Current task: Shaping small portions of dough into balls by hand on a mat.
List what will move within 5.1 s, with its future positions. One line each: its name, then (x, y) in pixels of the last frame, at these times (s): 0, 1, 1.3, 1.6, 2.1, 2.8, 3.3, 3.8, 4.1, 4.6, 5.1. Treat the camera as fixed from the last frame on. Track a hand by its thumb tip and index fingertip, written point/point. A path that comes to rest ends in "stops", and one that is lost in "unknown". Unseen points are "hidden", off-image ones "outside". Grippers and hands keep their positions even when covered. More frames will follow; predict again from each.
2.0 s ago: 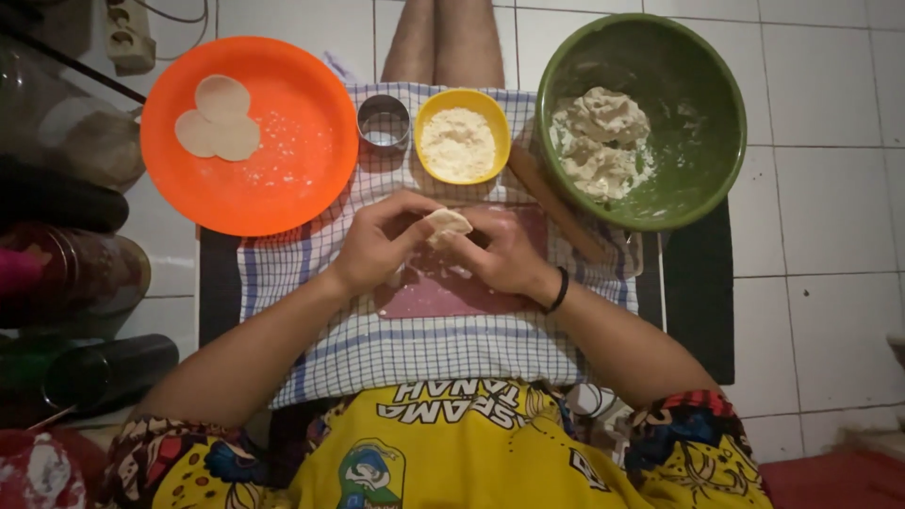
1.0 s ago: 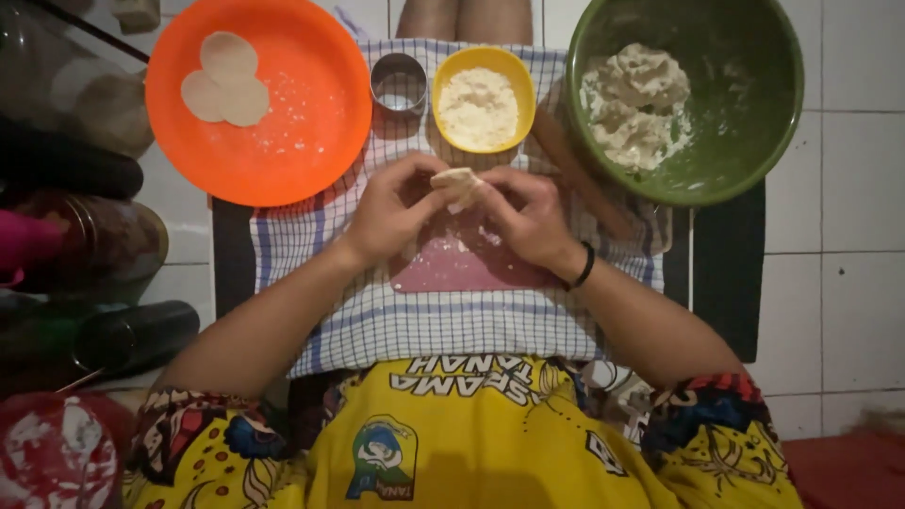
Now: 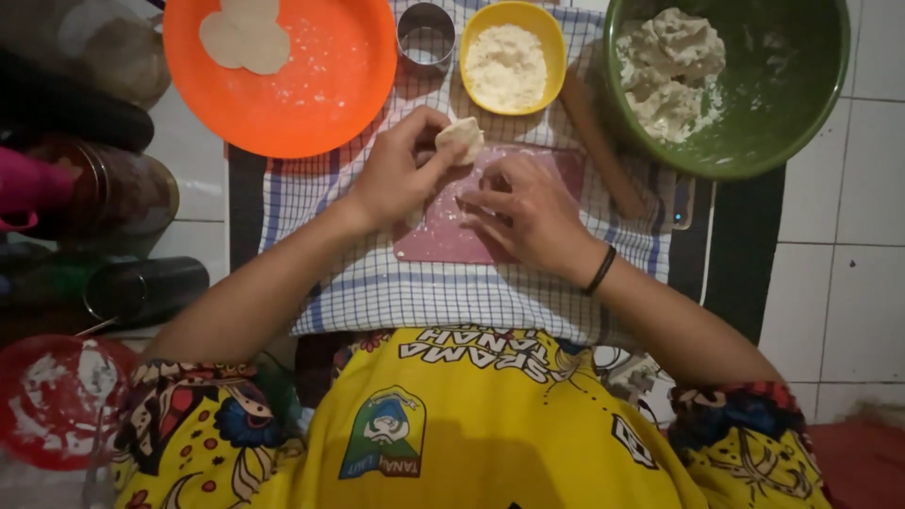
small round dough piece: (460, 140) (483, 150) (483, 167) (476, 162) (448, 130) (457, 133) (464, 143) (477, 164) (471, 166) (455, 138) (475, 161)
left hand: (471, 148)/(463, 135) (482, 158)/(487, 148) (489, 168)/(493, 158) (482, 169)/(477, 151) (449, 125)/(439, 128) (469, 130)/(458, 116) (473, 144)/(476, 130) (482, 175)/(492, 161) (484, 180)/(484, 163) (466, 127)/(465, 127) (472, 149)/(482, 149)
right hand: (468, 221)/(464, 202) (490, 156)/(500, 115) (486, 171)/(487, 155) (486, 163)/(481, 144) (450, 217)/(445, 201) (442, 197)/(447, 193) (478, 178)/(475, 171) (480, 167)/(490, 150) (491, 159)/(485, 144) (493, 210)/(494, 200) (500, 165)/(493, 157)

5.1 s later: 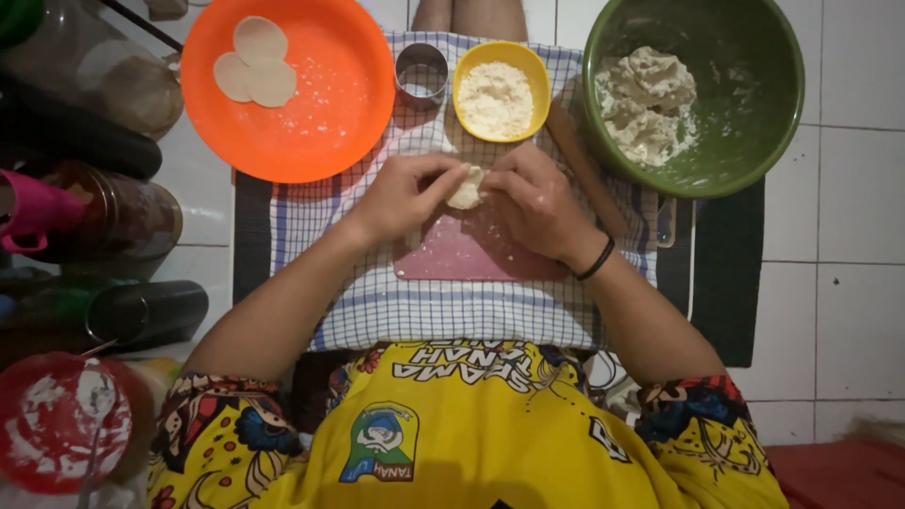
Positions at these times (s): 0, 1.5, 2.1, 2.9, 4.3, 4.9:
small round dough piece: (465, 188) (468, 197) (467, 207) (467, 184) (470, 185) (485, 179)
left hand: (462, 177)/(471, 177) (464, 186)/(475, 186) (474, 213)/(478, 196) (456, 166)/(467, 171) (472, 196)/(480, 167) (474, 203)/(481, 167)
right hand: (488, 191)/(482, 184) (494, 198)/(490, 191) (481, 198)/(482, 195) (514, 256)/(514, 249) (486, 191)/(480, 169) (500, 180)/(500, 167)

